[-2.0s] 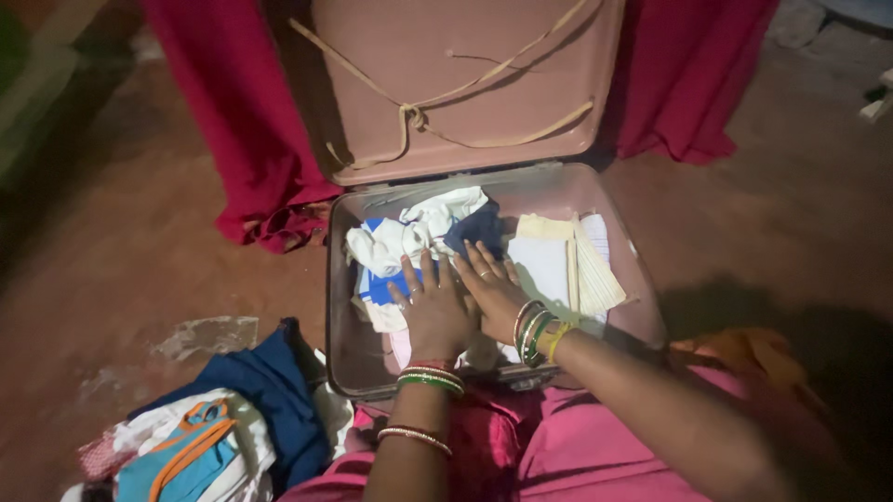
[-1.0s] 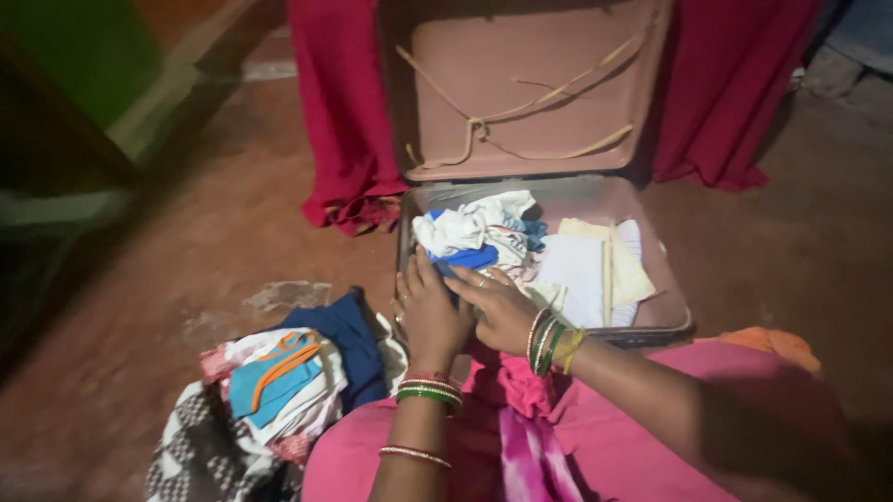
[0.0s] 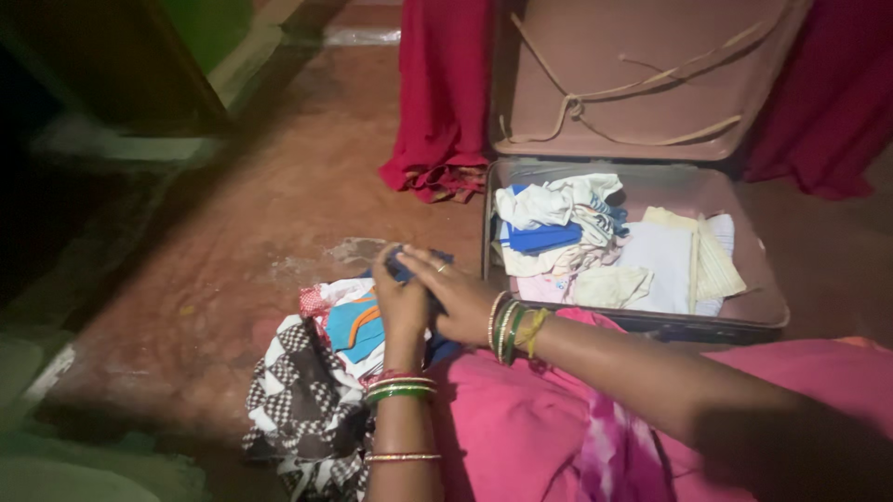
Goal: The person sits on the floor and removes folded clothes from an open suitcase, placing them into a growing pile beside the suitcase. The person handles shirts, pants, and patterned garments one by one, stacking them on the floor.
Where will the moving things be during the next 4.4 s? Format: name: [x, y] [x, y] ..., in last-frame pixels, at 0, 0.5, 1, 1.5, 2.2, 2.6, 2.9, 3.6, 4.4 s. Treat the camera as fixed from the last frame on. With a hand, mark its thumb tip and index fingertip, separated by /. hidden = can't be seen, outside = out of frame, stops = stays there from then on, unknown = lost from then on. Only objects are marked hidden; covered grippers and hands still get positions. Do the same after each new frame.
small navy garment: [400, 266] [393, 297] [384, 305] [390, 308] [385, 322] stops
left hand: [416, 267]/[393, 247] [358, 311]/[334, 289] [404, 316]/[365, 298] [412, 328]/[369, 302] [460, 304]/[425, 267] [535, 291]/[499, 249] [571, 286]/[536, 242] [600, 274]/[577, 235] [586, 268]/[565, 233]
right hand: [440, 313]/[404, 252] [403, 367]/[383, 316] [417, 348]/[401, 290] [423, 353]/[408, 295] [468, 326]/[437, 269] [543, 310]/[511, 249] [577, 302]/[552, 245] [609, 291]/[592, 234] [593, 283]/[585, 239]

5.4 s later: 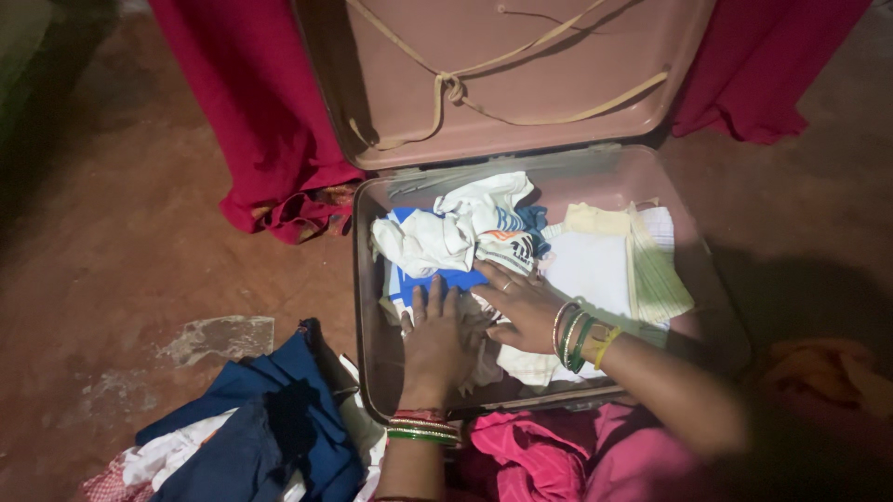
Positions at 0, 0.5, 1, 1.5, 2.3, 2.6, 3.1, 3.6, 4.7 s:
plain white garment: [424, 241] [424, 241] [424, 241] [424, 241] [424, 241] [424, 241] [423, 239] [425, 260] [425, 260]
left hand: [481, 331]/[451, 285] [483, 329]/[456, 296] [480, 333]/[452, 284] [475, 331]/[464, 296] [466, 321]/[450, 294] [462, 325]/[431, 276] [459, 311]/[411, 269] [447, 339]/[422, 301] [446, 302]/[402, 273]
right hand: [492, 334]/[475, 287] [494, 334]/[470, 283] [482, 326]/[475, 272] [471, 316]/[476, 263] [471, 310]/[475, 285] [473, 324]/[455, 274] [477, 295]/[472, 253] [476, 304]/[474, 287] [481, 301]/[475, 289]

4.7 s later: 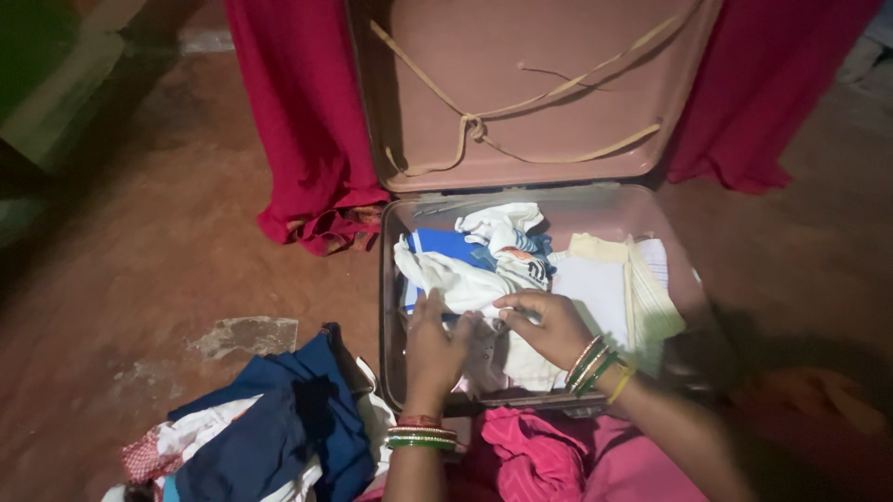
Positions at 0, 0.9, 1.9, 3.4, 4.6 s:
plain white garment: [453, 280] [500, 345] [459, 423] outside outside
left hand: [472, 315]/[434, 288] [490, 355]/[480, 320] [481, 487]/[395, 398] outside outside
right hand: [503, 316]/[498, 306] [514, 360]/[520, 310] [497, 377]/[456, 383] outside/[189, 487] outside/[198, 487]

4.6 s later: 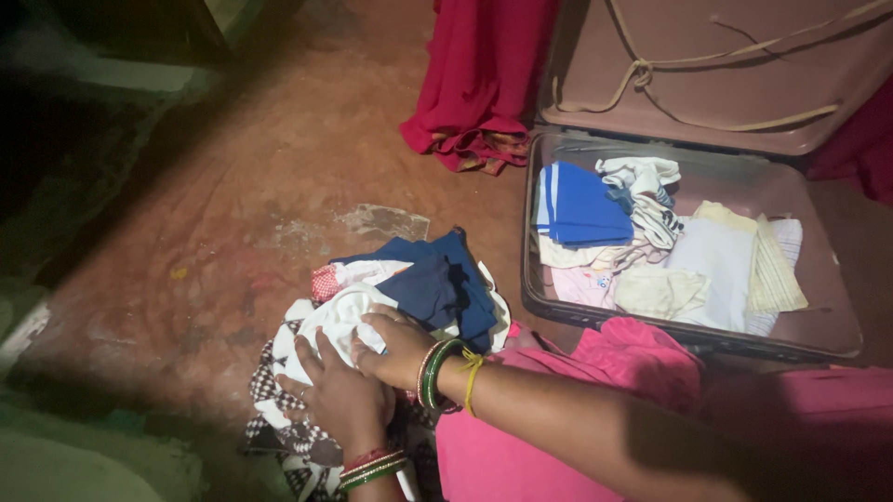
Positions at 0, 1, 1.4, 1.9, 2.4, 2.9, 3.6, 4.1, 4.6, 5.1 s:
plain white garment: [339, 328] [332, 329] [339, 328] [341, 332] [339, 336] [339, 338] [346, 338] [347, 329] [354, 309] [370, 286]
pile of mixed clothes: [363, 356] [363, 356] [363, 356] [363, 356] [363, 356] [363, 356] [363, 356] [369, 344] [370, 331] [379, 311]
left hand: [357, 341]/[317, 333] [367, 364]/[331, 320] [385, 366]/[309, 341] [380, 366]/[329, 335] [406, 389]/[327, 346] [407, 387]/[331, 345] [385, 395]/[340, 352] [371, 376]/[343, 341] [374, 357]/[347, 319] [390, 331]/[358, 287]
right hand: [355, 353]/[368, 317] [359, 370]/[361, 312] [362, 355]/[357, 310] [375, 372]/[359, 324] [379, 367]/[359, 324] [379, 369]/[359, 323] [380, 370]/[362, 320] [378, 356]/[363, 307] [385, 341]/[371, 288] [412, 327]/[397, 270]

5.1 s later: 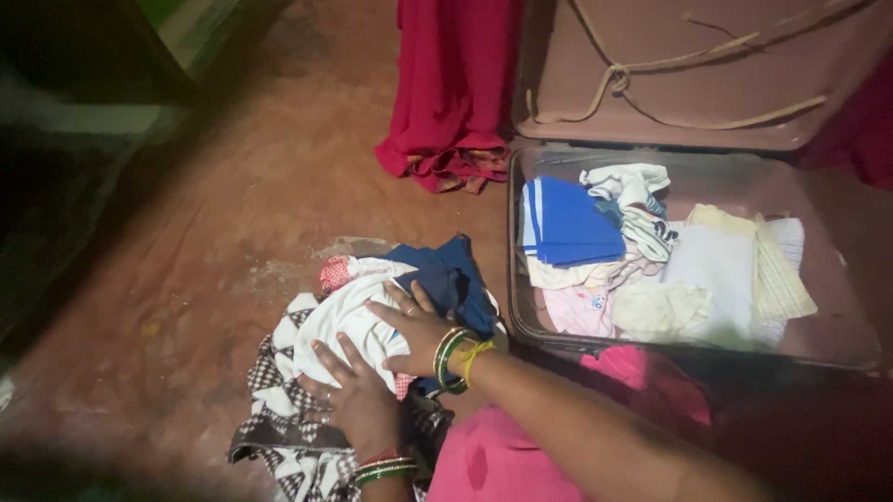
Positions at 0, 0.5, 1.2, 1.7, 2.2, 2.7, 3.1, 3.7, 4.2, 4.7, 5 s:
plain white garment: [352, 329] [368, 276] [388, 233] [386, 232] [394, 216] stops
pile of mixed clothes: [363, 356] [376, 286] [396, 219] [409, 211] [752, 147] stops
left hand: [375, 378]/[337, 335] [397, 325]/[352, 281] [410, 272]/[377, 232] [422, 277]/[377, 235] [486, 281]/[429, 220] [630, 299]/[580, 232] [699, 342]/[647, 251] [722, 334]/[679, 266] [729, 339]/[695, 275] [723, 330]/[701, 284] [733, 338]/[708, 282]
right hand: [398, 373]/[378, 311] [405, 314]/[386, 255] [425, 262]/[409, 210] [432, 269]/[412, 213] [469, 262]/[449, 210] [599, 278]/[586, 228] [660, 304]/[644, 249] [710, 326]/[723, 278] [711, 337]/[722, 288] [717, 333]/[718, 288] [724, 331]/[723, 287]

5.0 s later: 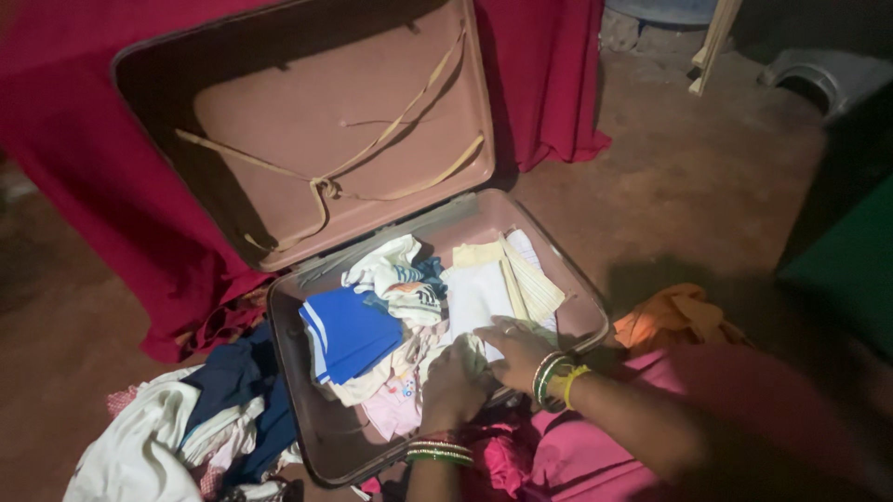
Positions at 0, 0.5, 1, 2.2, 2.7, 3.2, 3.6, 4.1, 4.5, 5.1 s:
white printed T-shirt: [398, 280] [398, 280] [398, 280] [398, 280] [398, 280] [398, 280] [393, 288] [405, 293] [414, 310] [432, 347]
left hand: [495, 378]/[461, 336] [491, 367]/[463, 331] [486, 365]/[464, 334] [474, 361]/[454, 334] [482, 365]/[458, 339] [448, 347]/[415, 315] [425, 344]/[389, 311] [419, 345]/[392, 313] [412, 336]/[407, 331] [418, 332]/[433, 334]
right hand: [496, 368]/[477, 330] [500, 363]/[475, 332] [493, 361]/[477, 335] [487, 349]/[492, 311] [484, 352]/[488, 317] [439, 339]/[439, 305] [415, 315]/[420, 309] [444, 319]/[439, 307] [448, 357]/[440, 337] [460, 421]/[437, 380]

